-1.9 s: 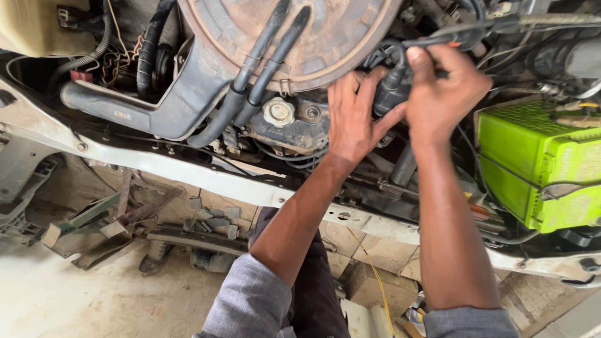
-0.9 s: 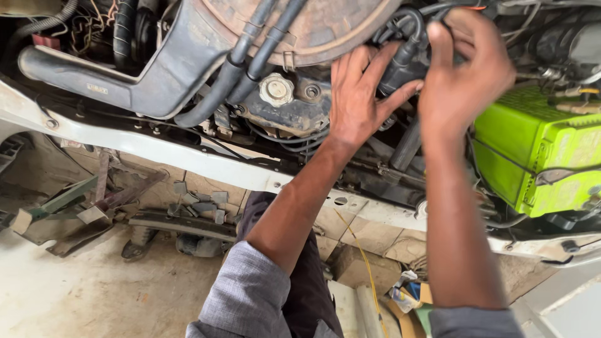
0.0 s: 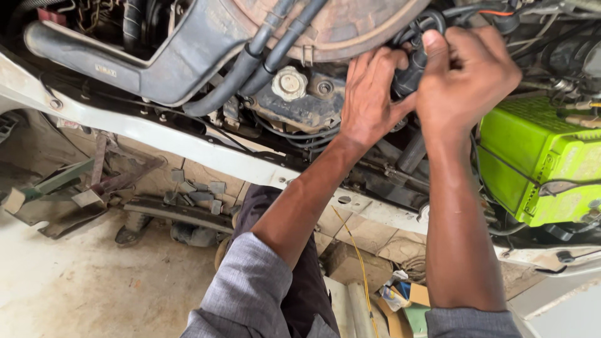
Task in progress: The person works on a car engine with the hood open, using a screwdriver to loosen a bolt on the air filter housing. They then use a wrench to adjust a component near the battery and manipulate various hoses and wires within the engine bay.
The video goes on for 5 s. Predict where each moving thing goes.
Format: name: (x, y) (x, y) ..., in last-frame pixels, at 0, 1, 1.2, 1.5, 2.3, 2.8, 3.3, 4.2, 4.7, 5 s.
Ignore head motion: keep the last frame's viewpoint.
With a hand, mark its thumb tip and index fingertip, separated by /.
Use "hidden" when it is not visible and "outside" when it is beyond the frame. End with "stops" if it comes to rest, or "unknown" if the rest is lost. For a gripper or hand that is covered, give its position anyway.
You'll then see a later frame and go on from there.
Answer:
thin orange wire: (498, 13) (464, 25) (458, 28) (449, 31) (470, 20) (470, 14) (462, 16) (467, 22) stops
left hand: (422, 93)/(402, 58) (417, 84)/(399, 55) (419, 86)/(399, 55) (424, 86)/(402, 51) (428, 84)/(407, 43) stops
right hand: (434, 37)/(444, 37) (417, 55)/(428, 30) (439, 40)/(432, 20) (444, 74)/(445, 60) (453, 44)/(473, 42) (461, 29)/(473, 14) (456, 26)/(467, 16) (449, 37)/(467, 36) (446, 47)/(463, 36) (446, 61)/(454, 45)

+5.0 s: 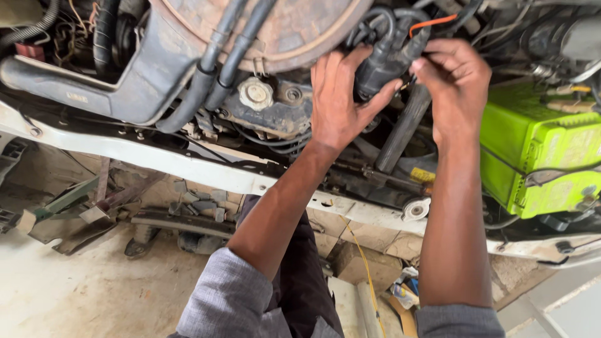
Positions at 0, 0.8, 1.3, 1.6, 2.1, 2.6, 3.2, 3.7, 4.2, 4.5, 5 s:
left hand: (395, 85)/(366, 49) (390, 83)/(361, 46) (389, 82)/(361, 47) (385, 84)/(353, 50) (384, 93)/(351, 63) (385, 94)/(355, 60) (383, 96)/(353, 59) (382, 99)/(351, 61) stops
right hand: (417, 61)/(424, 44) (404, 193)/(416, 186) (397, 190)/(412, 180) (395, 190)/(408, 181) (438, 221)/(471, 215) (417, 206)/(441, 195) (443, 208)/(468, 202) outside outside outside outside

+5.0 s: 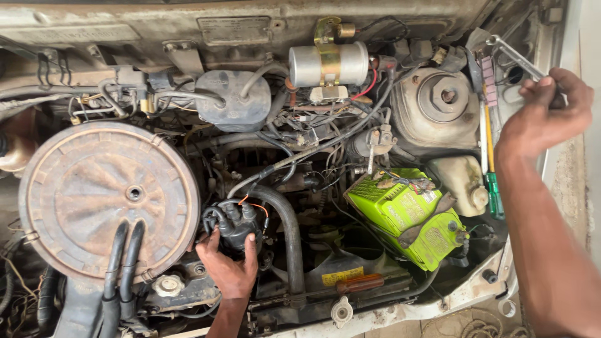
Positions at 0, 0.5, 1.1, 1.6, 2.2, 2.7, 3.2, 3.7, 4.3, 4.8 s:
silver combination wrench: (528, 66) (385, 170) (359, 67) (336, 38) hidden hidden hidden hidden (188, 60) (183, 63)
right hand: (547, 81)/(549, 74) (385, 199)/(387, 190) (388, 73)/(388, 79) (390, 52)/(391, 47) (352, 23)/(371, 36) (356, 28)/(365, 30) (358, 27)/(370, 28) (330, 50)/(339, 38) (222, 52)/(243, 52) (223, 56)/(237, 54)

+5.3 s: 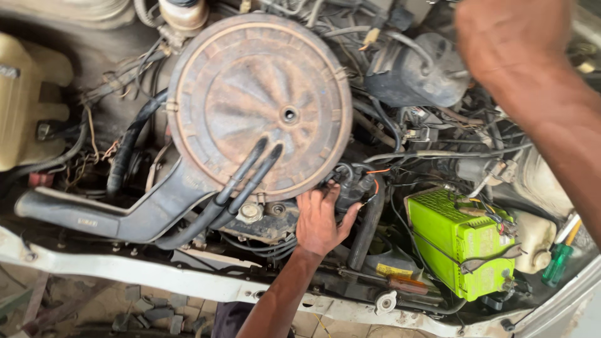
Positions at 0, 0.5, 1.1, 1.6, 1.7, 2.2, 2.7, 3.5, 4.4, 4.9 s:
silver combination wrench: hidden hidden (446, 4) outside (446, 1) (441, 8) (440, 11) (445, 10) outside outside
left hand: (357, 205)/(337, 184) (358, 206)/(337, 186) (358, 205)/(337, 185) (357, 206)/(336, 184) (358, 205)/(336, 183) (360, 204)/(339, 181) (361, 204)/(341, 182) (359, 206)/(337, 185) (360, 211)/(343, 189) (364, 212)/(349, 190)
right hand: (478, 24)/(492, 25) (461, 23)/(466, 24) (461, 21)/(471, 21) (454, 11)/(475, 10) (452, 14)/(475, 13) (443, 10)/(465, 13) (444, 11)/(465, 18) (460, 17)/(470, 23) outside outside

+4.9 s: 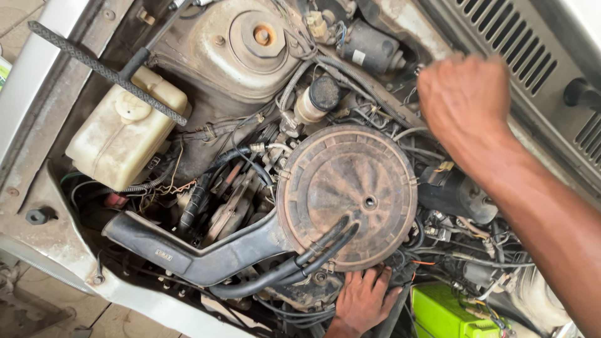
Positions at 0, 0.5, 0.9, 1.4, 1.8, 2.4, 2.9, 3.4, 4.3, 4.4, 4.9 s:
silver combination wrench: (423, 69) (462, 44) (468, 31) (473, 35) (421, 90) (352, 163) (347, 187) (374, 179) stops
left hand: (398, 293)/(388, 269) (397, 293)/(386, 269) (396, 291)/(386, 268) (395, 293)/(385, 269) (397, 293)/(386, 269) (396, 292)/(386, 270) (393, 287)/(383, 267) (402, 284)/(393, 261) (408, 273)/(398, 254) (407, 272)/(397, 255) (406, 270)/(394, 250)
right hand: (441, 81)/(457, 94) (407, 63)/(431, 77) (428, 69)/(449, 70) (433, 64)/(449, 82) (427, 69)/(449, 72) (366, 168)/(355, 158) (356, 207)/(360, 192) (344, 309)/(352, 306) (373, 322)/(379, 313) outside/(380, 329) outside

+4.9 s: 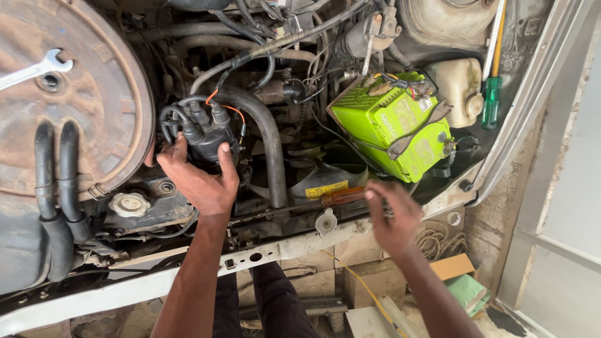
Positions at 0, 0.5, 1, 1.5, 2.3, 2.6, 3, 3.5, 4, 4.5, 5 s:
long screwdriver with green handle and yellow shaft: (499, 45) (499, 45) (499, 45) (499, 45) (506, 42) (515, 40) (539, 71) (308, 177) (79, 147) outside outside
left hand: (225, 144)/(182, 135) (228, 142)/(183, 133) (227, 141)/(180, 133) (228, 141)/(182, 133) (233, 139)/(187, 129) (234, 140)/(188, 130) (232, 144)/(185, 134) (241, 150)/(203, 131) (172, 212)/(184, 180) outside outside
right hand: (368, 191)/(367, 186) (359, 185)/(362, 181) (348, 194)/(346, 185) (373, 180)/(375, 170) (495, 92)/(509, 84) (495, 90)/(517, 85) (507, 142)/(511, 138) (304, 236)/(311, 226) (133, 252)/(139, 228) outside (120, 170)/(137, 144)

